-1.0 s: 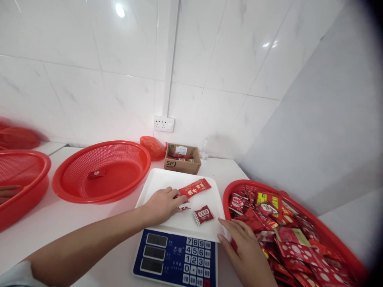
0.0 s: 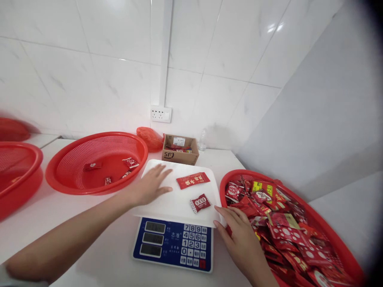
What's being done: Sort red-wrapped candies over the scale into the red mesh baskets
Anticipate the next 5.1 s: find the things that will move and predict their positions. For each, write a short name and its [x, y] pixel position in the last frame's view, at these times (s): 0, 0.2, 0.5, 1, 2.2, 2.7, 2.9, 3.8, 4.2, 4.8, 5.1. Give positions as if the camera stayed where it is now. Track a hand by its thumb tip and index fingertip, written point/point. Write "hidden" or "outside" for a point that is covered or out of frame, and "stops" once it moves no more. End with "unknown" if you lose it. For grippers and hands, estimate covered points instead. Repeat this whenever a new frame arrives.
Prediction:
long red packet with gold lettering: [193, 180] [198, 179] [210, 190] [181, 175] [120, 171] stops
large red packet with yellow print: hidden hidden hidden hidden hidden hidden hidden hidden [255, 198] [172, 192] [167, 191]
left hand: [171, 187]/[170, 169] [203, 209]/[200, 180] [207, 208]/[211, 198] [172, 185]/[184, 180] [155, 171]/[156, 161] [156, 177]/[158, 167] [157, 179]/[159, 168] [158, 183]/[162, 172] [159, 186]/[164, 174] [170, 192]/[174, 173] [166, 181]/[171, 178]
right hand: [217, 220]/[214, 208] [217, 221]/[214, 208] [216, 221]/[213, 208] [216, 221]/[213, 209] [240, 225]/[232, 205] [229, 215]/[220, 205] [232, 216]/[221, 206] [264, 196]/[269, 185] [263, 185]/[266, 180] [182, 175]/[185, 171] [181, 173]/[184, 170]

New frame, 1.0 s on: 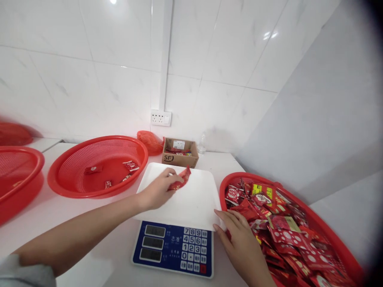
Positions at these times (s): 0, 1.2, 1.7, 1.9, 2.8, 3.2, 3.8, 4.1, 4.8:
long red packet with gold lettering: [181, 178] [121, 175] stops
small orange-red candy: hidden hidden hidden hidden hidden hidden [171, 168] [176, 168] [179, 188]
large red packet with yellow print: hidden hidden hidden hidden hidden [255, 201] [172, 195] [167, 194] [141, 177]
red packet with white label: hidden hidden hidden hidden hidden hidden [174, 187] [171, 185] [145, 155]
left hand: [172, 188]/[184, 183] [156, 174]/[156, 164] [156, 180]/[158, 170] [157, 182]/[160, 171] [158, 186]/[162, 174] [160, 189]/[165, 177] [170, 194]/[174, 176] [166, 184]/[171, 181] [142, 166]/[147, 167]
right hand: [216, 224]/[213, 212] [241, 228]/[233, 208] [229, 218]/[221, 208] [233, 219]/[221, 209] [264, 199]/[268, 188] [262, 188]/[265, 183] [182, 178]/[185, 174] [181, 176]/[184, 173] [208, 190]/[207, 199]

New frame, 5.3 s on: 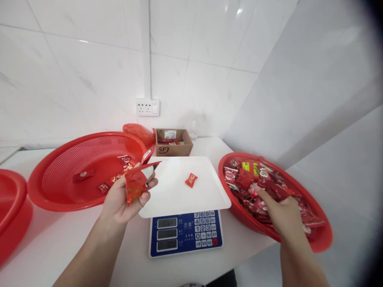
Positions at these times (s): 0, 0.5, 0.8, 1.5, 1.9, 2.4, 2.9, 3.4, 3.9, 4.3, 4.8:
large red packet with yellow print: [137, 183] [139, 187] [157, 190] [180, 214] [179, 213] [178, 211] [159, 186] [152, 184] [159, 188] [160, 190] [162, 191]
red packet with white label: [147, 156] [150, 160] [162, 166] [185, 183] [184, 181] [184, 183] [155, 164] [146, 161] [155, 166] [156, 166] [159, 167]
small red candy with white ends: hidden hidden hidden hidden hidden hidden [206, 211] [196, 202] [196, 202] [196, 202] [191, 204]
maroon candy with white lettering: hidden hidden hidden hidden hidden hidden hidden hidden [227, 197] [195, 192] [178, 185]
left hand: [141, 175]/[147, 168] [147, 171]/[148, 171] [159, 174]/[159, 172] [189, 203]/[190, 192] [188, 205]/[188, 193] [185, 204]/[186, 200] [159, 176]/[157, 170] [148, 175]/[145, 166] [156, 179]/[154, 172] [158, 181]/[156, 174] [159, 182]/[159, 175]
right hand: [254, 187]/[256, 190] [249, 185]/[254, 190] [226, 186]/[229, 188] [186, 210]/[190, 205] [189, 210]/[194, 208] [186, 213]/[189, 204] [201, 191]/[197, 184] [238, 187]/[238, 184] [228, 175]/[224, 173] [204, 188]/[198, 187] [188, 201]/[183, 191]

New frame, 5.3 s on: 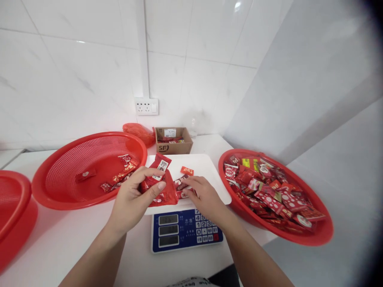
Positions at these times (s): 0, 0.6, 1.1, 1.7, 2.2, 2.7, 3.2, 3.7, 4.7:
large red packet with yellow print: [163, 191] [162, 192] [172, 216] [175, 214] [174, 227] [173, 233] [160, 191] [177, 196] [199, 224]
red packet with white label: [160, 167] [162, 168] [180, 193] [181, 193] [189, 223] [193, 228] [214, 185] [206, 184] [206, 184]
left hand: [162, 181]/[162, 175] [164, 183]/[164, 177] [177, 201]/[178, 179] [179, 194]/[178, 200] [185, 211]/[192, 217] [186, 216]/[194, 221] [159, 175]/[161, 177] [176, 194]/[177, 176] [195, 238]/[197, 226]
right hand: [186, 188]/[179, 182] [185, 180]/[182, 171] [188, 185]/[183, 182] [181, 195]/[179, 185] [195, 228]/[181, 223] [202, 243]/[189, 237] [207, 189]/[207, 188] [197, 192]/[190, 187] [197, 244]/[183, 216]

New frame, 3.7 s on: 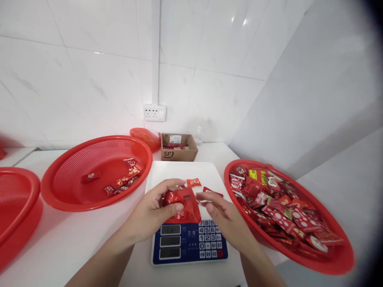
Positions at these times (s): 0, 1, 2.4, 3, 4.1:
large red packet with yellow print: [183, 206] [206, 239] [178, 188] [174, 178] [174, 178]
left hand: [182, 203]/[184, 184] [202, 255]/[203, 241] [177, 194]/[174, 195] [172, 190]/[174, 179] [169, 184]/[168, 174]
right hand: [203, 203]/[195, 196] [204, 261]/[189, 229] [206, 219]/[201, 204] [241, 208]/[238, 196] [244, 211]/[234, 204]

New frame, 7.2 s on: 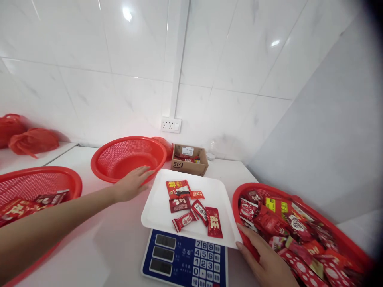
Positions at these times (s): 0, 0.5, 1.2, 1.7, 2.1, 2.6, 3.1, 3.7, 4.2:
large red packet with yellow print: [178, 188] [181, 184] [144, 164] [144, 164] [144, 164] [144, 164] [144, 164] hidden hidden
maroon candy with white lettering: [180, 204] [180, 204] [184, 204] [180, 188] [163, 180] [143, 169] [143, 169] [143, 169] hidden
dark red packet with gold characters: [214, 222] [214, 222] [214, 222] [214, 222] [214, 222] [216, 224] [210, 209] [171, 162] hidden
left hand: [148, 182]/[149, 171] [180, 192]/[185, 182] [187, 220]/[190, 195] [172, 191]/[179, 187] [160, 167]/[159, 160] [227, 239]/[226, 214] [213, 212]/[215, 207] [172, 164]/[175, 163] [154, 159]/[153, 154]
right hand: [241, 241]/[237, 227] [241, 241]/[236, 226] [242, 241]/[237, 226] [242, 242]/[237, 226] [241, 241]/[235, 225] [241, 241]/[235, 224] [241, 240]/[235, 225] [241, 241]/[235, 225] [251, 234]/[240, 220]

